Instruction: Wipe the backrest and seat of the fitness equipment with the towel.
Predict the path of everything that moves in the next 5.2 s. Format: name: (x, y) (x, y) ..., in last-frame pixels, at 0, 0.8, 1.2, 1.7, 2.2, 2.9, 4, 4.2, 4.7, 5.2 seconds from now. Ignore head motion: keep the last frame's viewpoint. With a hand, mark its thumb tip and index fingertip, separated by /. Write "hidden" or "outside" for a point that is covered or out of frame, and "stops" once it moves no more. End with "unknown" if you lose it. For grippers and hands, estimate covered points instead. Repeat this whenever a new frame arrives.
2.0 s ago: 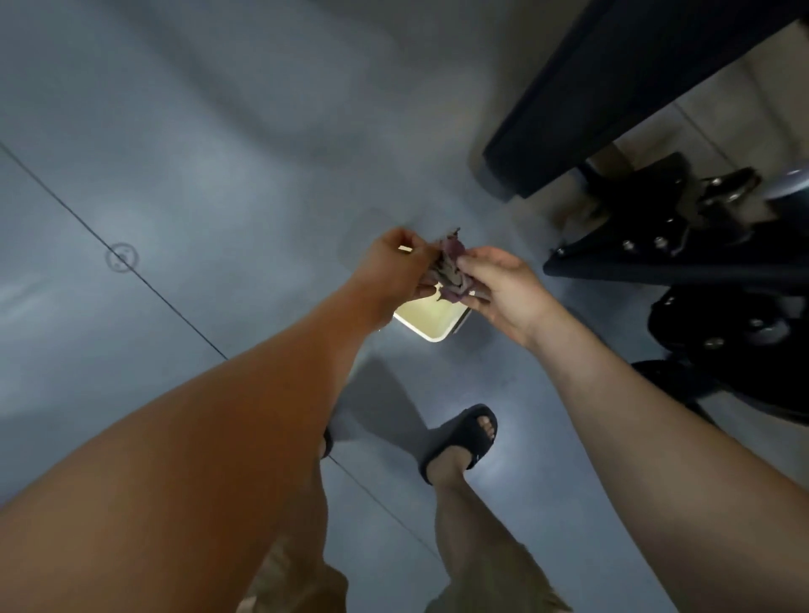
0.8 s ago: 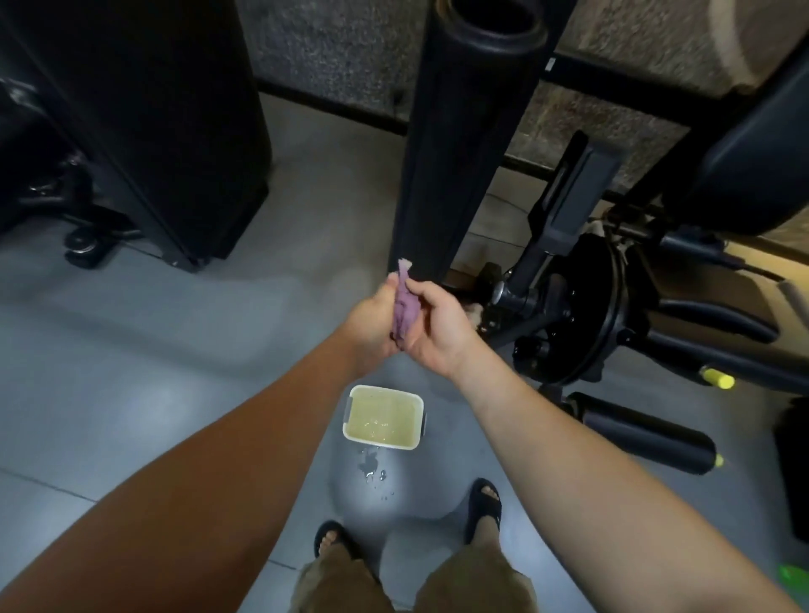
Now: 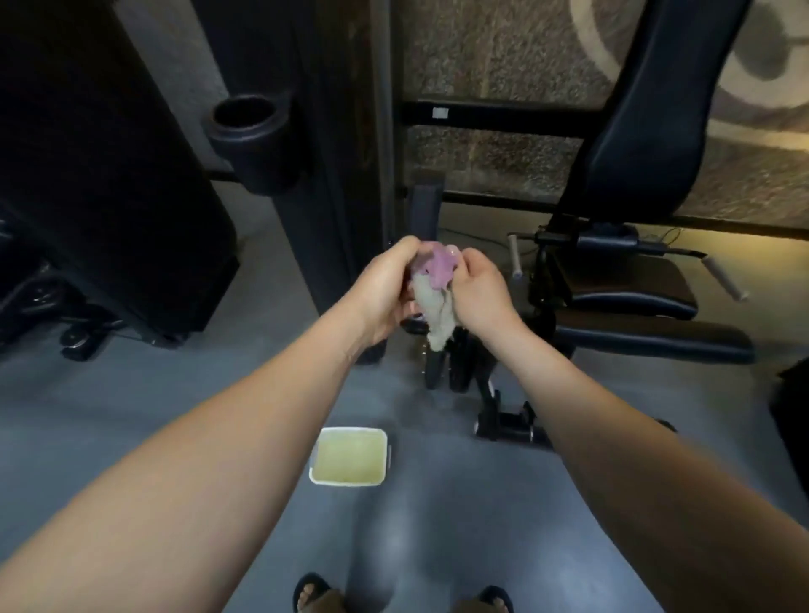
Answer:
small gray and purple towel: (435, 291) (791, 291) outside outside outside (808, 37) outside outside outside outside
left hand: (426, 250)/(438, 269) (766, 251)/(760, 235) (804, 233)/(808, 228) outside outside (784, 39)/(791, 36) outside outside (746, 8)/outside (748, 3)/(745, 1)
right hand: (453, 249)/(447, 278) outside outside outside outside outside outside outside outside (752, 12)/(761, 2)

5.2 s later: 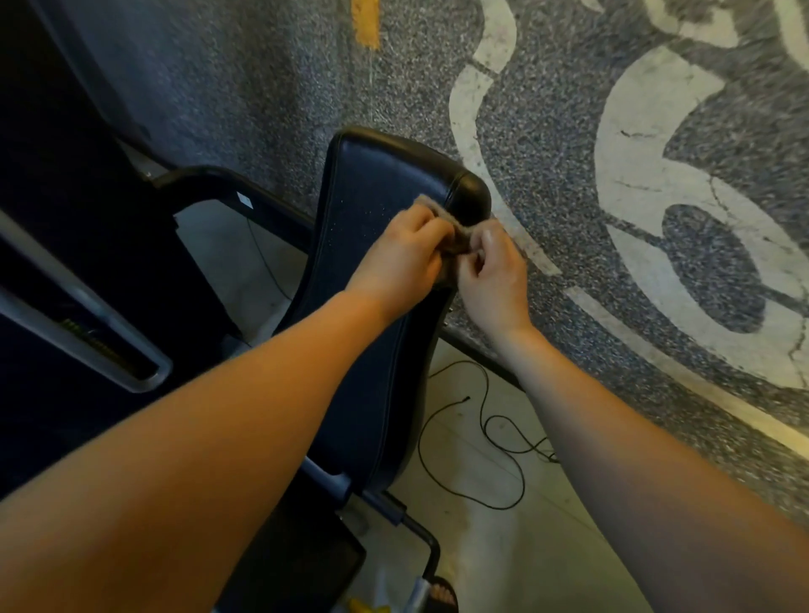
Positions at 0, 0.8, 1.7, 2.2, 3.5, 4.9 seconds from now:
small gray and purple towel: (451, 235) (447, 300) (418, 371) (424, 352) (389, 193) (337, 180)
left hand: (434, 249)/(445, 239) (434, 313)/(435, 305) (405, 375)/(407, 367) (412, 359)/(415, 355) (390, 225)/(380, 205) (318, 282)/(307, 238)
right hand: (472, 263)/(473, 254) (462, 309)/(462, 301) (430, 381)/(426, 373) (439, 362)/(439, 354) (416, 208)/(399, 188) (350, 189)/(323, 169)

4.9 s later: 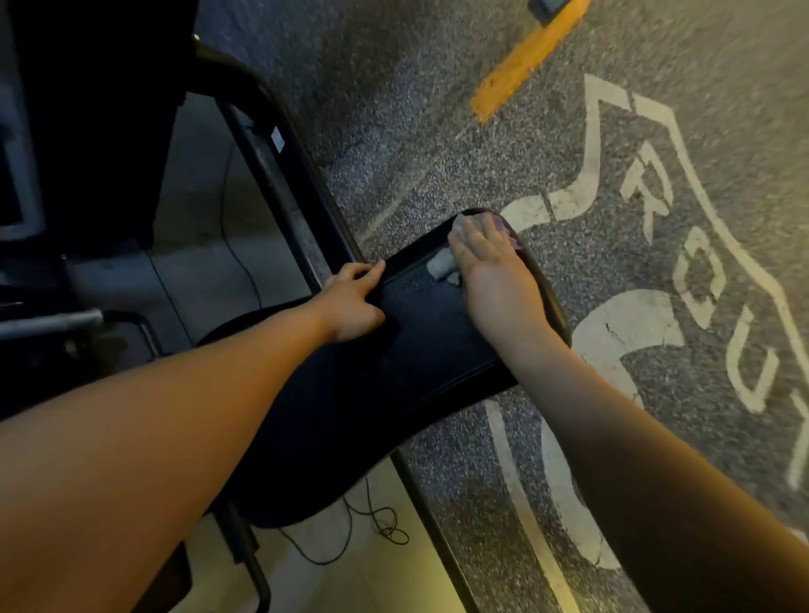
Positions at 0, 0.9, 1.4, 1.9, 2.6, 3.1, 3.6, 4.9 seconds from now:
small gray and purple towel: (465, 252) (419, 271) (424, 233) (398, 234) (379, 266) (404, 293) (403, 361) (447, 390)
left hand: (374, 316)/(380, 262) (363, 317)/(378, 261) (359, 312)/(370, 266) (292, 328)/(302, 299) (298, 319)/(303, 300) (350, 333)/(355, 279) (339, 342)/(352, 283) (397, 377)/(427, 332)
right hand: (473, 268)/(459, 232) (432, 297)/(413, 268) (436, 232)/(443, 225) (402, 240)/(424, 233) (391, 268)/(379, 251) (417, 324)/(409, 298) (430, 390)/(403, 364) (467, 404)/(442, 372)

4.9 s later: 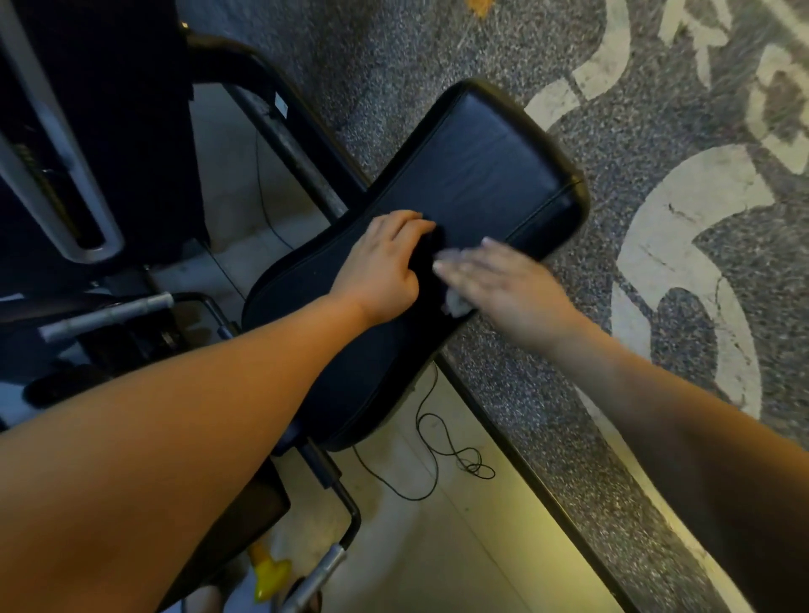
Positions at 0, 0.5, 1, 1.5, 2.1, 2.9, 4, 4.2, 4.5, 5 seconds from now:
small gray and purple towel: (458, 278) (499, 254) (491, 290) (490, 302) (456, 337) (447, 350) (441, 305) (391, 263) (393, 285) (369, 274)
left hand: (400, 271)/(425, 224) (414, 291)/(439, 248) (427, 317)/(447, 253) (431, 320)/(455, 266) (433, 343)/(458, 299) (415, 342)/(453, 297) (432, 284)/(424, 290) (390, 255)/(377, 265) (426, 301)/(427, 287) (391, 275)/(384, 257)
right hand: (481, 288)/(448, 260) (512, 268)/(513, 249) (508, 298)/(505, 286) (504, 310)/(501, 295) (465, 341)/(463, 329) (457, 355)/(454, 344) (476, 303)/(474, 293) (481, 273)/(469, 267) (462, 273)/(461, 254) (447, 254)/(453, 245)

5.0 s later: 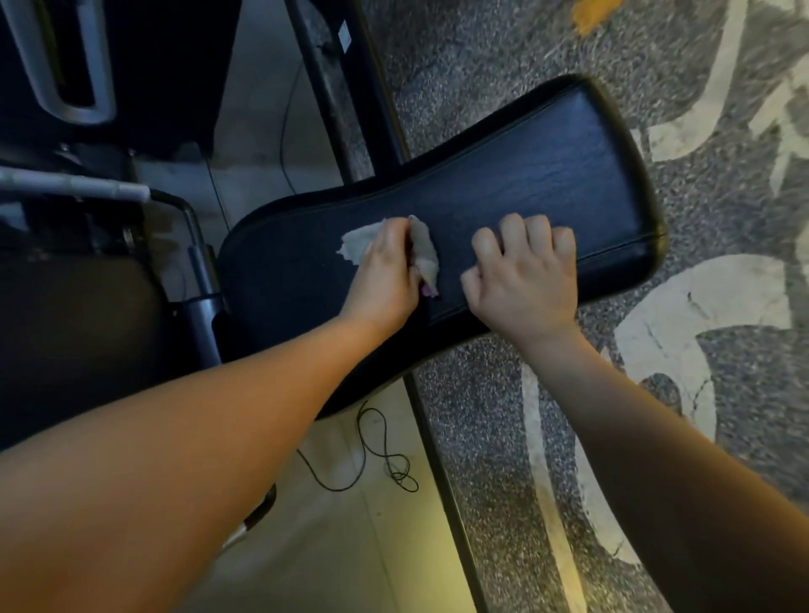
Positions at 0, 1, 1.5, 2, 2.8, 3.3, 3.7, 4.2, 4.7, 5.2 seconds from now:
small gray and purple towel: (392, 250) (400, 256) (395, 227) (420, 167) (469, 140) (406, 169) (381, 179) (303, 193) (333, 198) (370, 217)
left hand: (415, 260)/(415, 238) (417, 281)/(429, 247) (412, 255)/(421, 220) (419, 183)/(429, 155) (457, 150)/(465, 135) (401, 184)/(408, 155) (383, 188)/(381, 173) (315, 205)/(304, 194) (355, 224)/(341, 189) (372, 267)/(381, 245)
right hand: (488, 261)/(499, 254) (485, 262)/(495, 241) (481, 260)/(489, 229) (480, 205)/(492, 161) (476, 204)/(492, 162) (472, 202)/(493, 161) (464, 195)/(494, 162) (461, 195)/(493, 162) (386, 231)/(412, 185) (461, 247)/(468, 198)

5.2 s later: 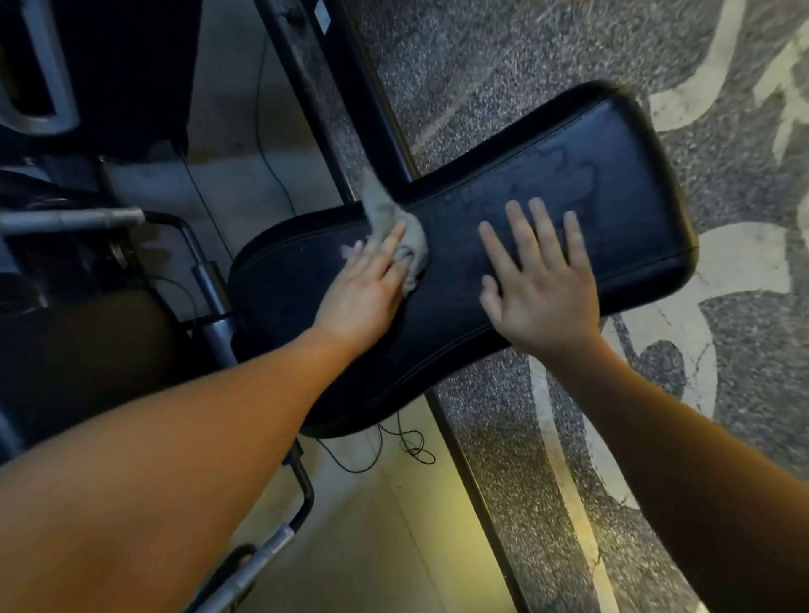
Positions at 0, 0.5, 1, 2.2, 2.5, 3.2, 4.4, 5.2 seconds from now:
small gray and purple towel: (392, 238) (361, 264) (378, 285) (362, 303) (404, 316) (423, 352) (438, 415) (475, 378)
left hand: (399, 288)/(405, 263) (365, 301)/(377, 282) (380, 288)/(371, 275) (347, 308)/(340, 294) (393, 325)/(390, 296) (418, 359)/(413, 326) (428, 416)/(423, 397) (401, 372)/(440, 315)
right hand: (495, 269)/(498, 218) (490, 272)/(495, 218) (492, 273)/(496, 220) (486, 280)/(496, 223) (482, 292)/(495, 235) (464, 332)/(476, 287) (428, 454)/(433, 411) (474, 392)/(480, 385)

